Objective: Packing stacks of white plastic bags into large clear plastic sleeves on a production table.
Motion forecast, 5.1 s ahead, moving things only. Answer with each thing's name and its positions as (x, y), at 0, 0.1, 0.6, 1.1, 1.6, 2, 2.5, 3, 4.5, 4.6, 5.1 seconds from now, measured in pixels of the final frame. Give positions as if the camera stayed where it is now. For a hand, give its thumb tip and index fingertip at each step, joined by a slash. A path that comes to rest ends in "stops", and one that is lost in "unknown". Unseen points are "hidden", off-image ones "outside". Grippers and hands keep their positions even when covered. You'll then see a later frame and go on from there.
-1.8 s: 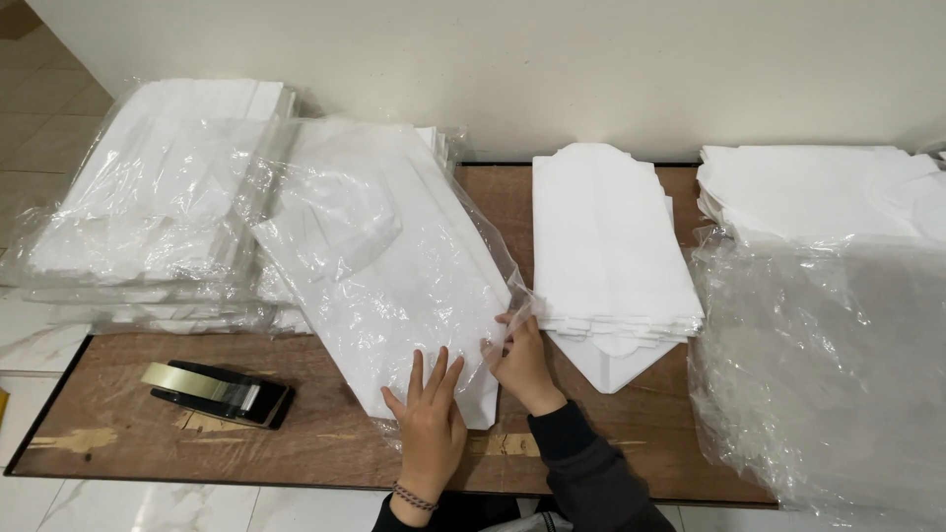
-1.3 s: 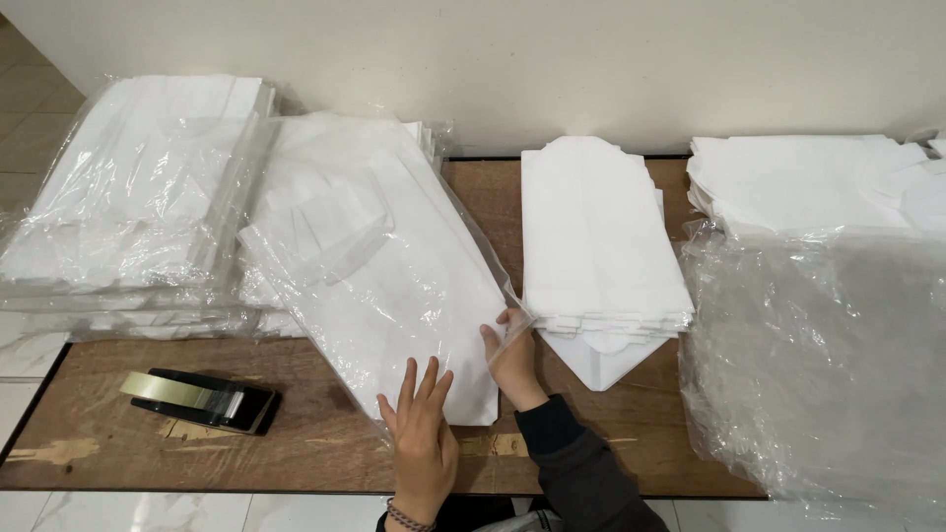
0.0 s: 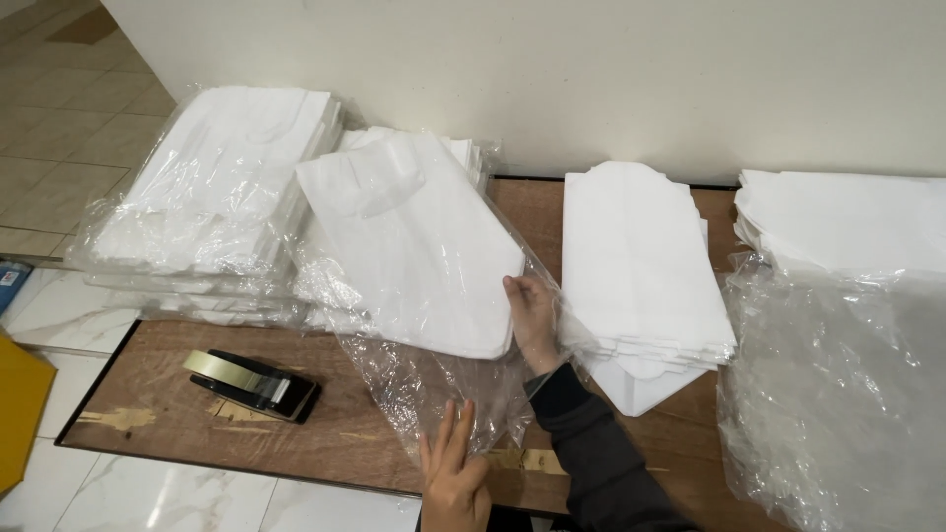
clear plastic sleeve: (414, 288) (412, 289) (415, 283) (396, 266) (381, 246) (390, 240) (409, 242) (416, 247) (413, 256) stops
bunch of white bags: (414, 248) (409, 249) (414, 241) (389, 219) (381, 206) (392, 209) (422, 236) stops
bunch of white bags: (643, 259) (643, 259) (643, 259) (643, 259) (643, 259) (643, 259) (643, 259) (637, 262) (632, 299) (637, 305) (644, 321)
left hand: (476, 466)/(484, 485) (473, 460)/(488, 477) (467, 453)/(490, 467) (407, 426)/(426, 405) (411, 385)/(406, 352) (400, 383)/(405, 321) (415, 361)/(416, 306) (415, 362)/(417, 303) (418, 363)/(420, 301) (415, 363)/(421, 301) (408, 365)/(434, 301)
right hand: (505, 284)/(508, 283) (501, 304)/(496, 288) (469, 338)/(498, 292) (464, 282)/(467, 262) (427, 285)/(450, 252) (451, 318)/(458, 278) (615, 305)/(623, 296) (648, 320)/(730, 326) (650, 379)/(680, 383) (668, 378)/(689, 385) (691, 402)/(720, 400)

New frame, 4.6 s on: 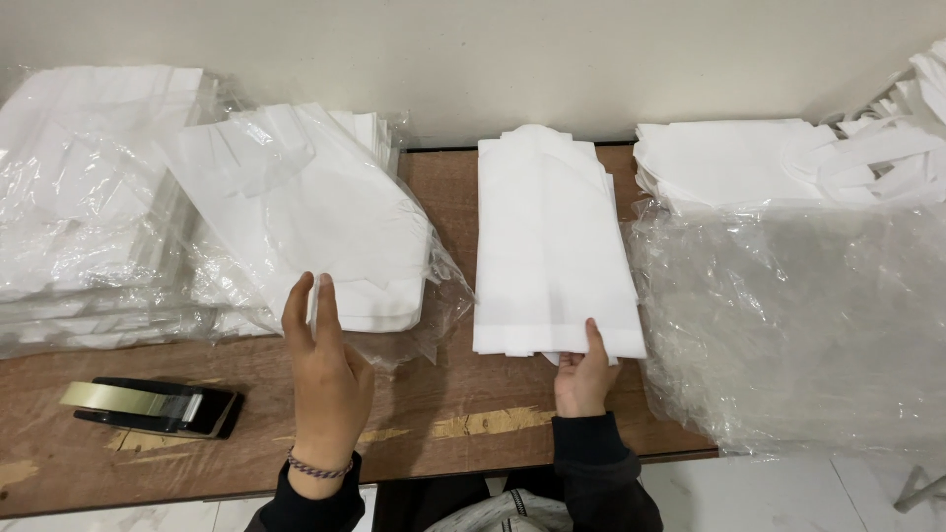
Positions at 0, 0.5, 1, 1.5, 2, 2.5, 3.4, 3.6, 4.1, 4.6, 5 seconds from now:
clear plastic sleeve: (310, 233) (314, 234) (290, 218) (307, 222) (313, 228) (300, 228) (290, 235) (292, 237) (294, 239) (293, 248) (293, 255)
bunch of white bags: (553, 259) (560, 272) (560, 362) (484, 381) (444, 405) (459, 339) (458, 345) (458, 347) (415, 351) (383, 301) (365, 277)
left hand: (332, 347)/(324, 280) (324, 350)/(340, 278) (314, 333)/(321, 255) (330, 340)/(334, 259) (325, 349)/(344, 263) (311, 371)/(351, 283) (308, 389)/(357, 301) (334, 397)/(362, 307) (309, 405)/(359, 309) (322, 409)/(364, 313) (326, 406)/(364, 315)
right hand: (586, 321)/(606, 325) (608, 339)/(633, 334) (697, 439)/(700, 440) (623, 478)/(619, 455) (588, 471)/(551, 460) (592, 370)/(564, 352) (552, 407)/(548, 404) (539, 389)/(530, 379) (478, 411)/(473, 390) (461, 354)/(462, 332) (440, 321)/(441, 284)

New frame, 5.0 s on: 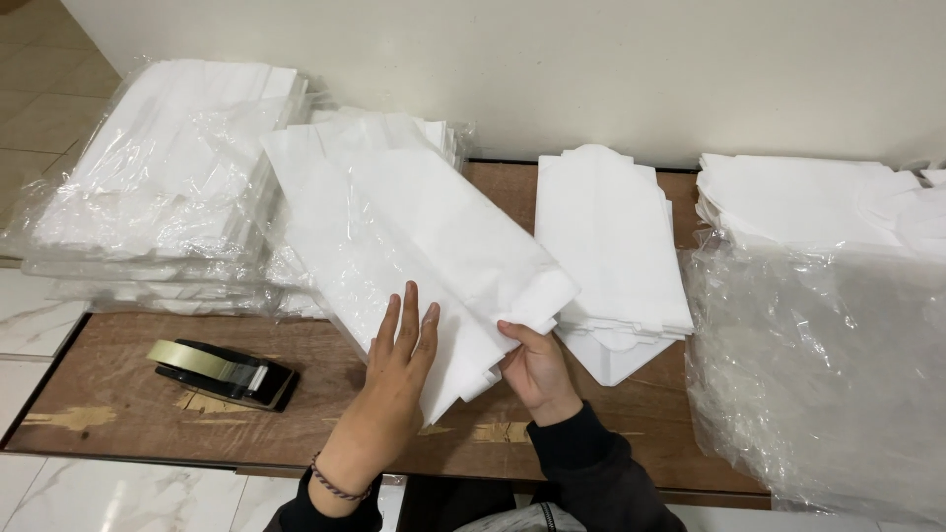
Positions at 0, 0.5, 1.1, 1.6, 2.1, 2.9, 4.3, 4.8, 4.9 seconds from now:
clear plastic sleeve: (377, 244) (388, 249) (384, 246) (387, 244) (386, 244) (377, 232) (375, 218) (388, 213) (391, 211)
bunch of white bags: (432, 273) (416, 243) (401, 223) (399, 225) (397, 225) (374, 197) (377, 201) (372, 203) (388, 199)
left hand: (387, 391)/(437, 307) (410, 380)/(435, 308) (384, 390)/(420, 305) (397, 388)/(430, 307) (418, 387)/(431, 312) (404, 412)/(450, 331) (411, 331)/(418, 271) (399, 307)/(423, 238) (398, 298)/(418, 229)
right hand: (500, 323)/(502, 288) (479, 312)/(483, 290) (453, 288)/(461, 282) (469, 321)/(493, 307) (458, 322)/(475, 300) (442, 278)/(457, 244) (443, 275)/(465, 251) (459, 283)/(483, 250) (462, 286)/(488, 247)

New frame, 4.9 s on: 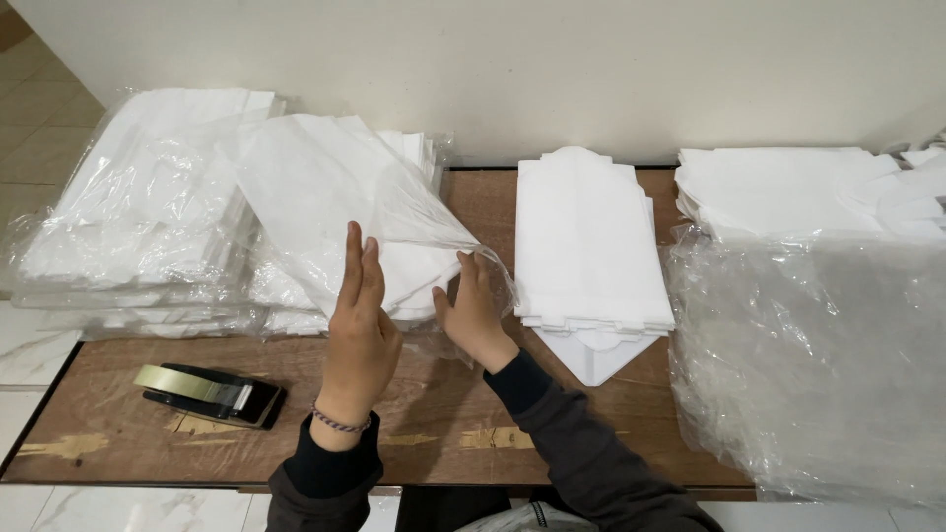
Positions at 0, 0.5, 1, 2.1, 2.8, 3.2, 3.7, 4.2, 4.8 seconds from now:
clear plastic sleeve: (352, 225) (374, 223) (384, 224) (378, 221) (374, 222) (380, 224) (380, 221) (371, 222) (369, 226)
bunch of white bags: (590, 238) (590, 238) (592, 241) (596, 302) (599, 411) (580, 425) (567, 373) (516, 307) (446, 281)
left hand: (366, 308)/(378, 240) (373, 302)/(383, 232) (373, 306)/(386, 237) (375, 306)/(384, 238) (375, 305)/(385, 236) (375, 305)/(387, 236) (382, 308)/(395, 237) (387, 317)/(397, 243) (403, 320)/(418, 249)
right hand: (438, 292)/(462, 253) (595, 316)/(600, 313) (594, 312)/(586, 325) (611, 365)/(626, 348) (718, 465)/(683, 423) (699, 480)/(687, 452) (652, 406)/(644, 388) (632, 408)/(589, 385) (513, 363)/(489, 352)

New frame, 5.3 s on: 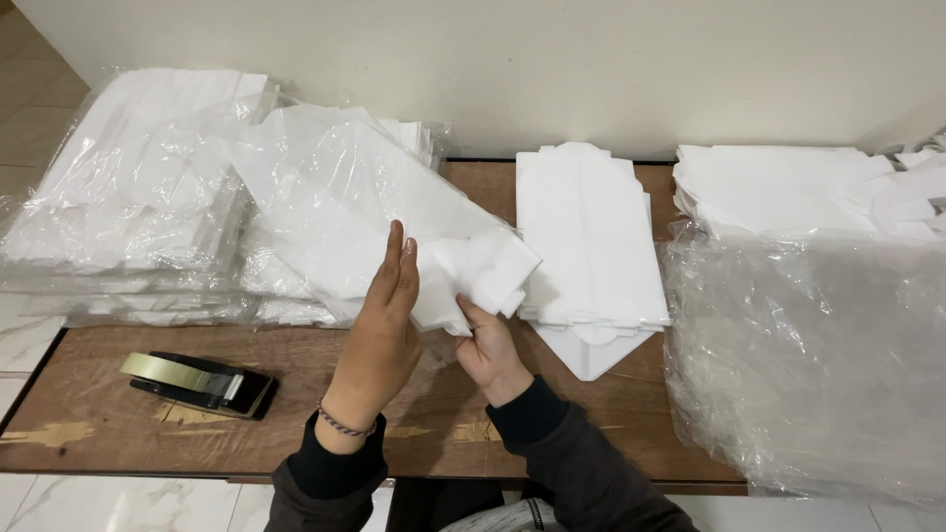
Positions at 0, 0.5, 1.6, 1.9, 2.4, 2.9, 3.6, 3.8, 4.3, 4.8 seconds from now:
bunch of white bags: (406, 229) (386, 216) (359, 203) (360, 198) (353, 197) stops
left hand: (394, 312)/(418, 239) (395, 321)/(424, 244) (384, 329)/(416, 255) (386, 331)/(416, 255) (389, 327)/(417, 253) (390, 331)/(420, 256) (389, 334)/(421, 259) (390, 334)/(420, 260) (385, 338)/(415, 260) (387, 331)/(401, 259)
right hand: (459, 294)/(452, 280) (438, 272)/(437, 270) (420, 251)/(411, 252) (405, 253)/(398, 277) (412, 281)/(413, 275) (413, 288)/(412, 276) (417, 299)/(436, 271) (419, 306)/(434, 272) (530, 314)/(529, 294) (602, 318)/(590, 328)

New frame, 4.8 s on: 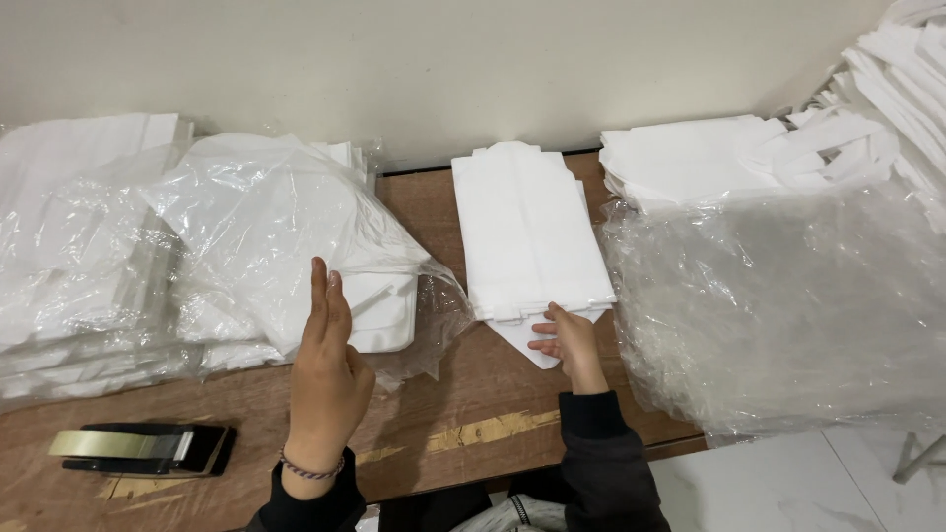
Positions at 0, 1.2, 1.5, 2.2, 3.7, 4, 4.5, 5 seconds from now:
bunch of white bags: (529, 228) (526, 238) (525, 243) (525, 249) (592, 297) (543, 410) (538, 418) (479, 364)
left hand: (335, 352)/(334, 277) (328, 351)/(326, 277) (331, 355)/(327, 282) (319, 345)/(330, 290) (315, 335)/(315, 276) (317, 337)/(315, 270) (319, 335)/(321, 263) (326, 352)/(339, 273)
right hand: (551, 304)/(543, 316) (554, 303)/(555, 315) (557, 310)/(558, 315) (555, 305)/(566, 293) (682, 385)/(698, 368) (696, 499)/(649, 432) (698, 487)/(648, 430) (577, 426)/(566, 422)

